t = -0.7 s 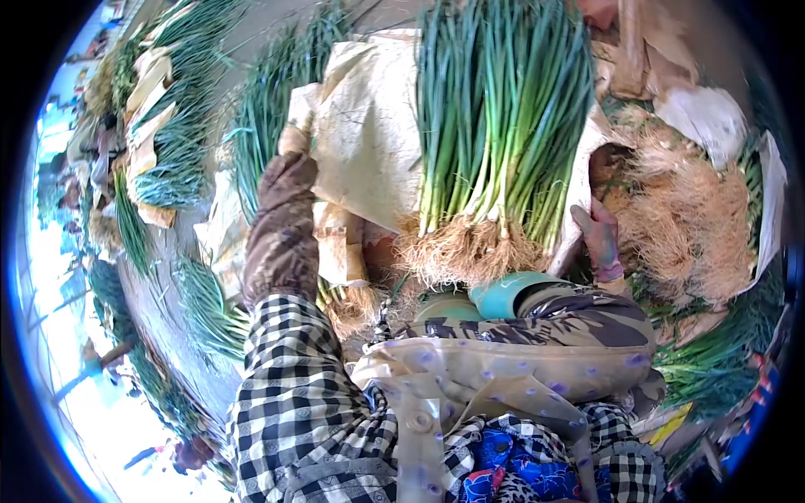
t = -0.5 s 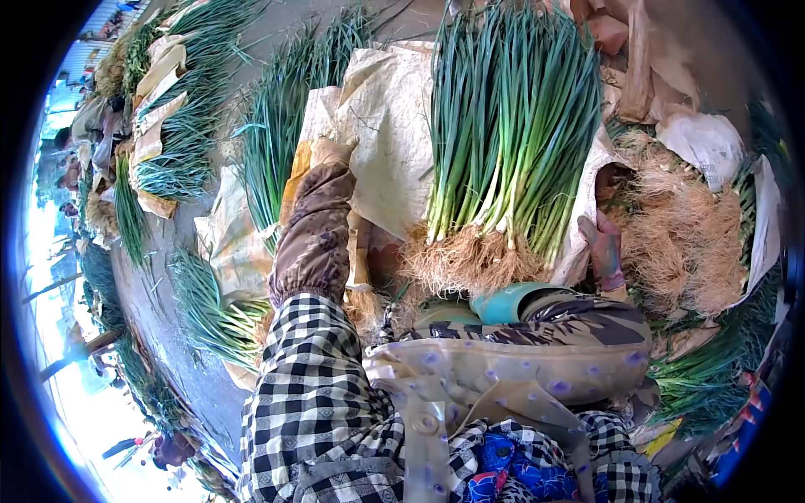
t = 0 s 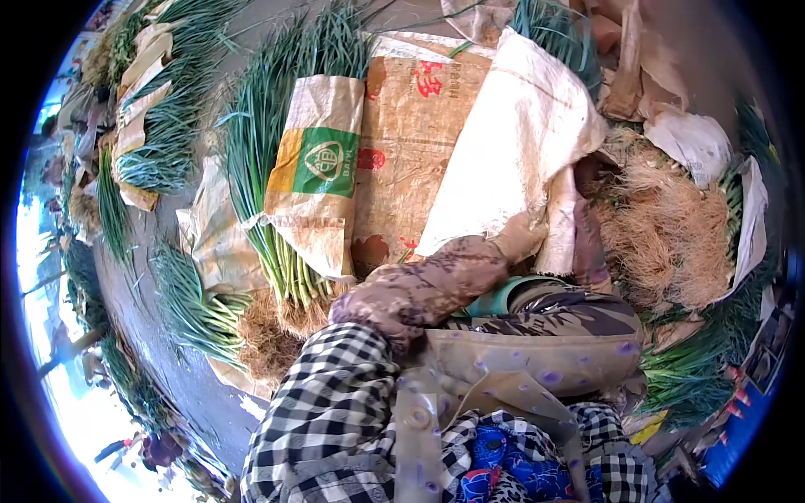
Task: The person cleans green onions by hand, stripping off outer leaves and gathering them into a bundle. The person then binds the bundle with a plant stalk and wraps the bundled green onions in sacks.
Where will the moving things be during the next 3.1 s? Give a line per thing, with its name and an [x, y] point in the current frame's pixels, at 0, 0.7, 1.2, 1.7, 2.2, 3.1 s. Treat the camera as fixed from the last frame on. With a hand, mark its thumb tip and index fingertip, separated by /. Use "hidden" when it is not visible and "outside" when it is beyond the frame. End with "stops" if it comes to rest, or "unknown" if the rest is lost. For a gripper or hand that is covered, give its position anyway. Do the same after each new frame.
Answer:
bundle of green onions: [522, 153] [522, 153] [468, 164] [333, 175] [331, 151] [313, 164]
white woven sack: [516, 151] [491, 155] [460, 150] [294, 166] [307, 181] [280, 183]
onion bundle in green-logo sack: [308, 170] [293, 188] [259, 207] [264, 200] [251, 202] [249, 212]
left hand: [547, 231]/[546, 229] [302, 202]/[248, 196] [231, 258]/[233, 258] [243, 253]/[245, 253] [257, 261]/[257, 261] [227, 287]/[226, 285]
right hand: [573, 200]/[569, 192] [529, 197]/[526, 196] [504, 174]/[507, 167] [312, 162]/[320, 161] [346, 222]/[362, 204] [332, 234]/[322, 216]

